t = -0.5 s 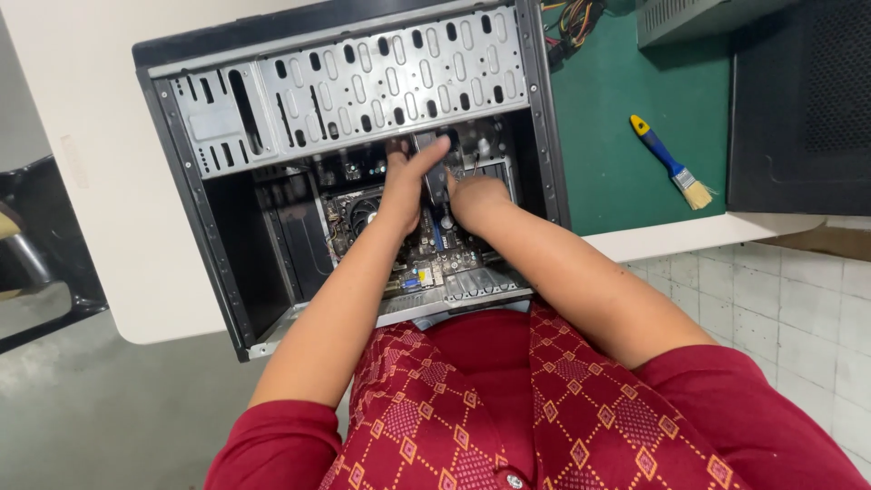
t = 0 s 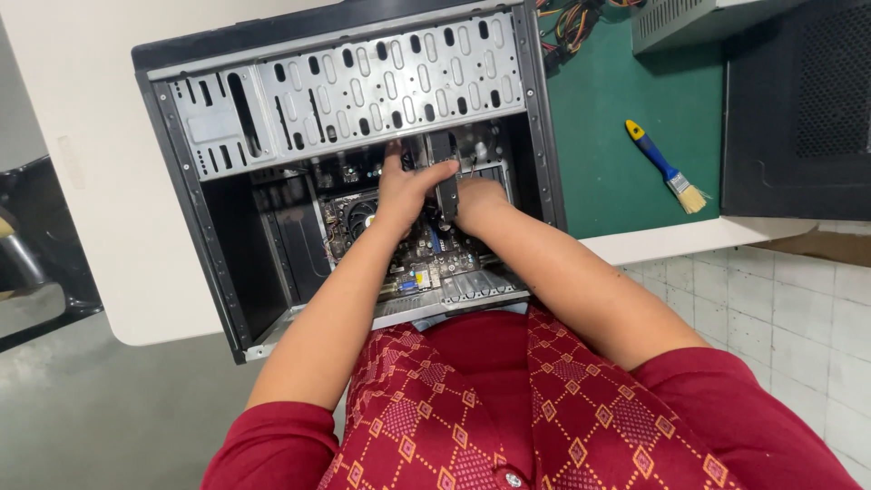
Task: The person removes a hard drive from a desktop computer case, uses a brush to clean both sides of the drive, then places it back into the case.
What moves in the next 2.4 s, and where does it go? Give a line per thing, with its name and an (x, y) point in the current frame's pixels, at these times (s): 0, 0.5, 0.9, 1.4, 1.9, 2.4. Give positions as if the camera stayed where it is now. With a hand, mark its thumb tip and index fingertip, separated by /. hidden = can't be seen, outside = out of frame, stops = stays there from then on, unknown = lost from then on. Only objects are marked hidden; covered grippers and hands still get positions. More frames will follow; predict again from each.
black and silver hard drive: (444, 174) (428, 162) (429, 158) (426, 159) (427, 156) (421, 150)
left hand: (450, 166)/(396, 147) (437, 164)/(411, 149) (458, 176)/(410, 135) (444, 162)/(422, 149) (444, 169)/(421, 150) (443, 141)/(409, 127)
right hand: (456, 202)/(456, 197) (461, 198)/(450, 179) (460, 197)/(462, 200) (458, 197)/(454, 190) (455, 193)/(460, 196) (455, 194)/(453, 188)

